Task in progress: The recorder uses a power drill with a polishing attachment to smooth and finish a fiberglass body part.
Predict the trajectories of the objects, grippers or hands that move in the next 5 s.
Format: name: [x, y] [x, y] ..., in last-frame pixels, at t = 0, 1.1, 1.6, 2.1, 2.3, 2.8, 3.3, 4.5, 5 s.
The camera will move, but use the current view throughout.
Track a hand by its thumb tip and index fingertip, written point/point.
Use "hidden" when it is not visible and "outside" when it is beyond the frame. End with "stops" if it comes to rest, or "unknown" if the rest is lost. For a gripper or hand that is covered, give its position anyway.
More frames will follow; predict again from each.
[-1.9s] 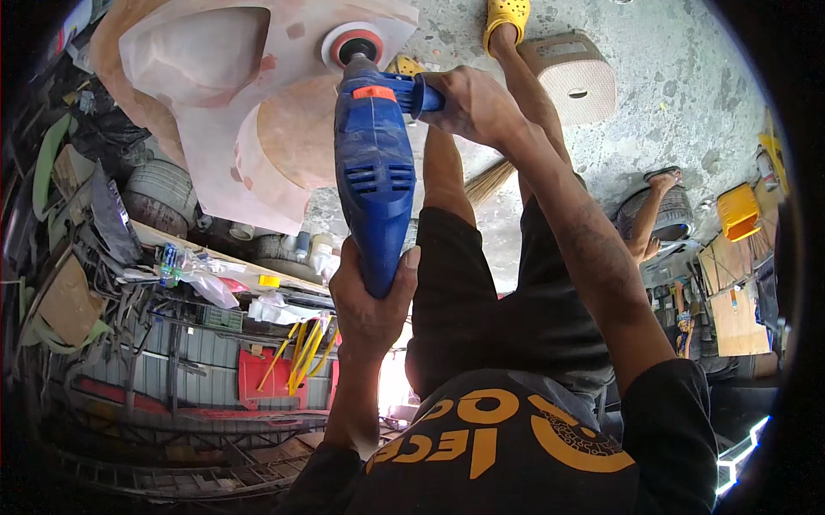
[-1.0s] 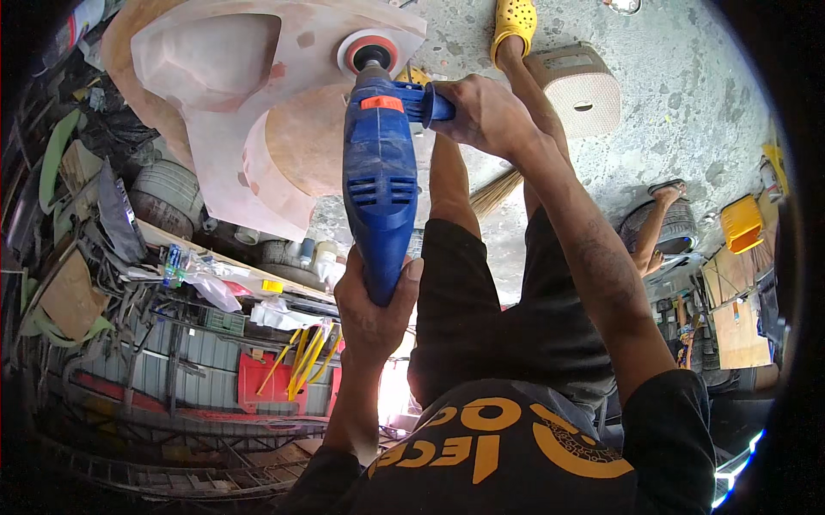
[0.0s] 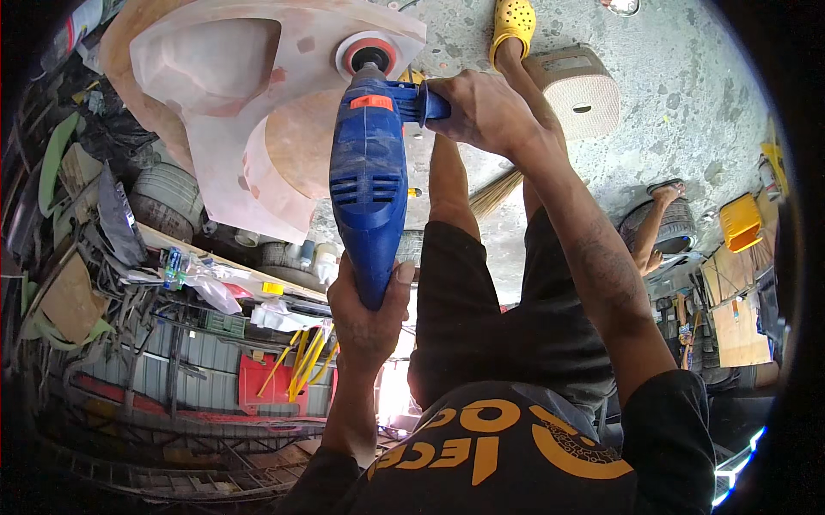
blue power drill with polishing disc: [369, 166] [366, 165] [364, 165] [376, 163] [377, 165] [373, 166] [384, 169] [348, 167] [371, 157]
left hand: [401, 265]/[391, 252] [400, 263]/[388, 258] [401, 262]/[389, 257] [406, 266]/[394, 247] [406, 266]/[397, 250] [406, 266]/[394, 253] [419, 271]/[402, 262] [389, 262]/[382, 260] [402, 263]/[396, 246]
right hand: [434, 120]/[434, 96] [430, 117]/[435, 99] [432, 119]/[432, 95] [441, 118]/[443, 93] [442, 118]/[447, 99] [439, 120]/[441, 103] [446, 126]/[448, 108] [419, 124]/[421, 103] [439, 113]/[446, 98]

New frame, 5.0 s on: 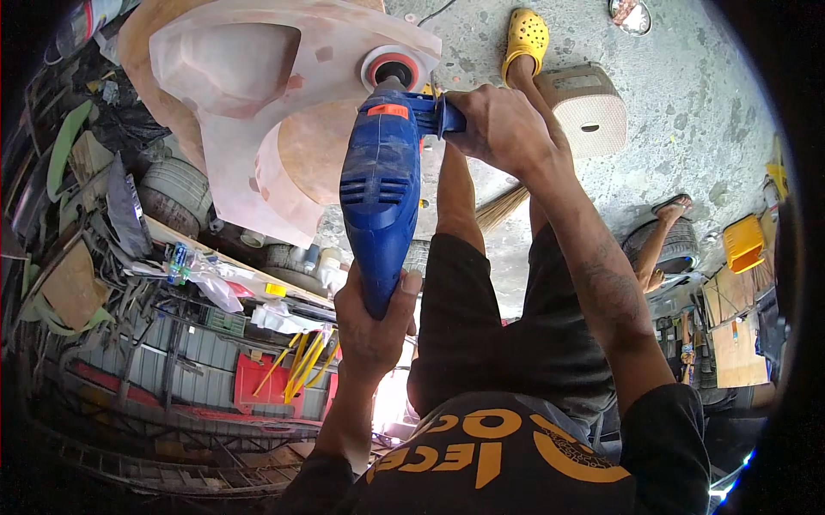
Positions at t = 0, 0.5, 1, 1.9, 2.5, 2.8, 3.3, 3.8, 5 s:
blue power drill with polishing disc: [382, 170] [358, 173] [386, 175] [386, 184] [392, 177] [373, 165] [378, 157] [363, 159] [357, 162]
left hand: [407, 274]/[401, 257] [392, 271]/[384, 256] [416, 277]/[406, 269] [415, 280]/[405, 279] [418, 278]/[407, 274] [402, 272]/[393, 257] [410, 266]/[399, 266] [392, 267]/[388, 248] [395, 268]/[386, 262]
right hand: [449, 129]/[456, 114] [431, 130]/[437, 115] [451, 133]/[457, 116] [443, 144]/[448, 126] [452, 138]/[458, 122] [440, 124]/[449, 111] [448, 116]/[458, 102] [437, 116]/[446, 102] [435, 120]/[441, 104]

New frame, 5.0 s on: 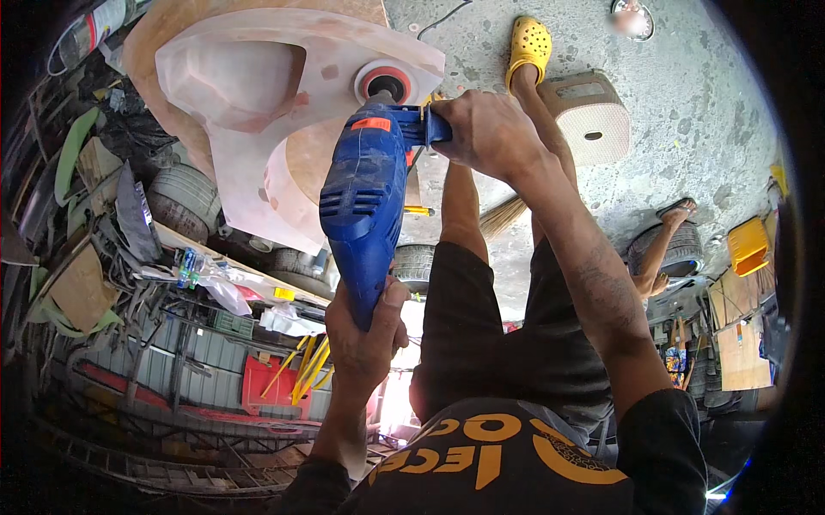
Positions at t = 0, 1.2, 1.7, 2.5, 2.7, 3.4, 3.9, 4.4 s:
blue power drill with polishing disc: [365, 182] [375, 173] [379, 174] [389, 177] [384, 178] [400, 184] [392, 195] [405, 191]
left hand: [401, 285]/[393, 278] [400, 283]/[399, 269] [405, 284]/[402, 272] [421, 288]/[411, 287] [414, 286]/[409, 277] [432, 290]/[420, 288] [426, 292]/[418, 289] [433, 296]/[424, 279]
right hand: [440, 138]/[446, 121] [451, 137]/[461, 124] [454, 138]/[465, 126] [464, 141]/[468, 125] [455, 140]/[467, 131] [468, 147]/[474, 131] [459, 150]/[463, 136] [469, 147]/[476, 132]

